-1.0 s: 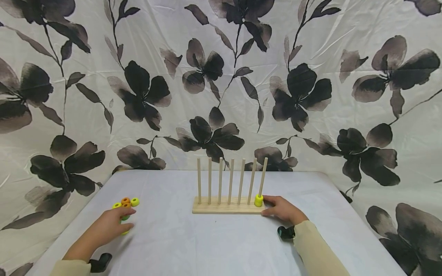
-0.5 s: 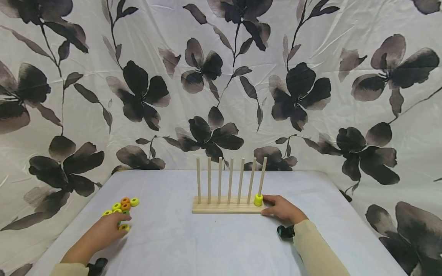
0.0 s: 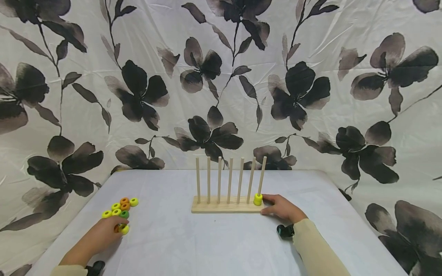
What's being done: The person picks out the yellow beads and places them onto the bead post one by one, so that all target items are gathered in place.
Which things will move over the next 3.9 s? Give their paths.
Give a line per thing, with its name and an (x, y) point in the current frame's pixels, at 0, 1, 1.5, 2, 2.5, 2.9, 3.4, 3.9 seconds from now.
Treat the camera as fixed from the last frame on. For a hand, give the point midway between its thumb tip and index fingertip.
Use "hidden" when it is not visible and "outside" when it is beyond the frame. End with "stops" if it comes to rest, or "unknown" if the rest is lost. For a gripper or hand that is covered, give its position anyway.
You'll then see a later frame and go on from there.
yellow bead: (124, 228) (138, 223) (158, 213) (173, 207) (186, 201) (199, 197) (213, 190) (224, 181)
left hand: (123, 229) (137, 221) (155, 212) (171, 207) (183, 200) (195, 195) (208, 189) (219, 181)

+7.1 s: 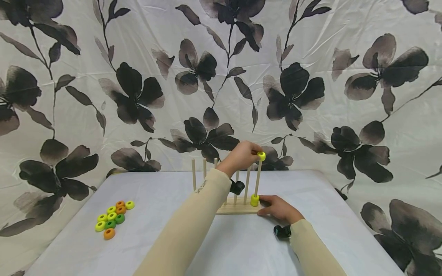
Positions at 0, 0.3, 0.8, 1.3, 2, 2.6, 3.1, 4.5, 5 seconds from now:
yellow bead: (262, 156) (261, 162) (256, 194) stops
left hand: (255, 154) (254, 155) (253, 153) (244, 151) (221, 154) (197, 156) (178, 159) (142, 181) (138, 189)

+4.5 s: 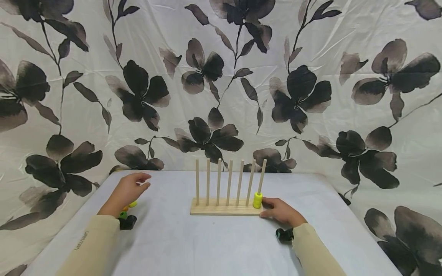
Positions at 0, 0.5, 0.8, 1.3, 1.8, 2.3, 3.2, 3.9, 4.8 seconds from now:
yellow bead: (133, 204) (133, 204) (133, 204) (134, 203) (135, 202) (135, 202) (148, 198) (159, 197) (173, 195)
left hand: (146, 179) (141, 187) (138, 191) (134, 197) (130, 201) (130, 200) (145, 197) (156, 195) (170, 192)

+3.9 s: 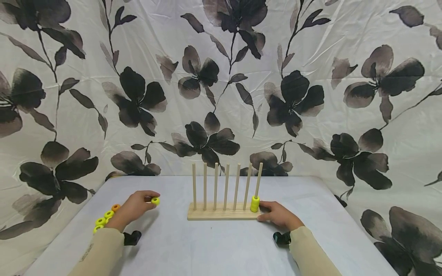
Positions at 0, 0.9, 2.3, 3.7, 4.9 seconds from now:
yellow bead: (155, 201) (169, 198) (197, 195) (225, 183) (245, 172)
left hand: (153, 200) (167, 197) (194, 195) (220, 182) (239, 171)

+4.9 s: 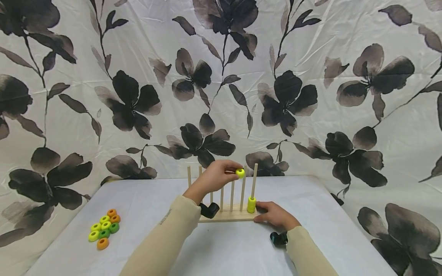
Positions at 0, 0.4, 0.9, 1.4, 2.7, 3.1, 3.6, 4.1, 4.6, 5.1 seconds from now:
yellow bead: (240, 173) (245, 168) (249, 164) (252, 160) (256, 162) (256, 164) (252, 196) stops
left hand: (234, 172) (239, 168) (244, 164) (246, 160) (251, 162) (251, 163) (250, 162) (243, 158) (224, 155) (204, 157)

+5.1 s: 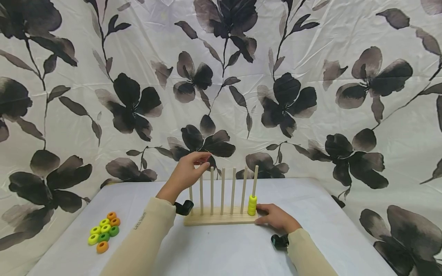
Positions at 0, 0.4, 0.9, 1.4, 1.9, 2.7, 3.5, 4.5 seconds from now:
left hand: (205, 159) (185, 161) (167, 168) (152, 179) (139, 187) (119, 203) (101, 218) (103, 219)

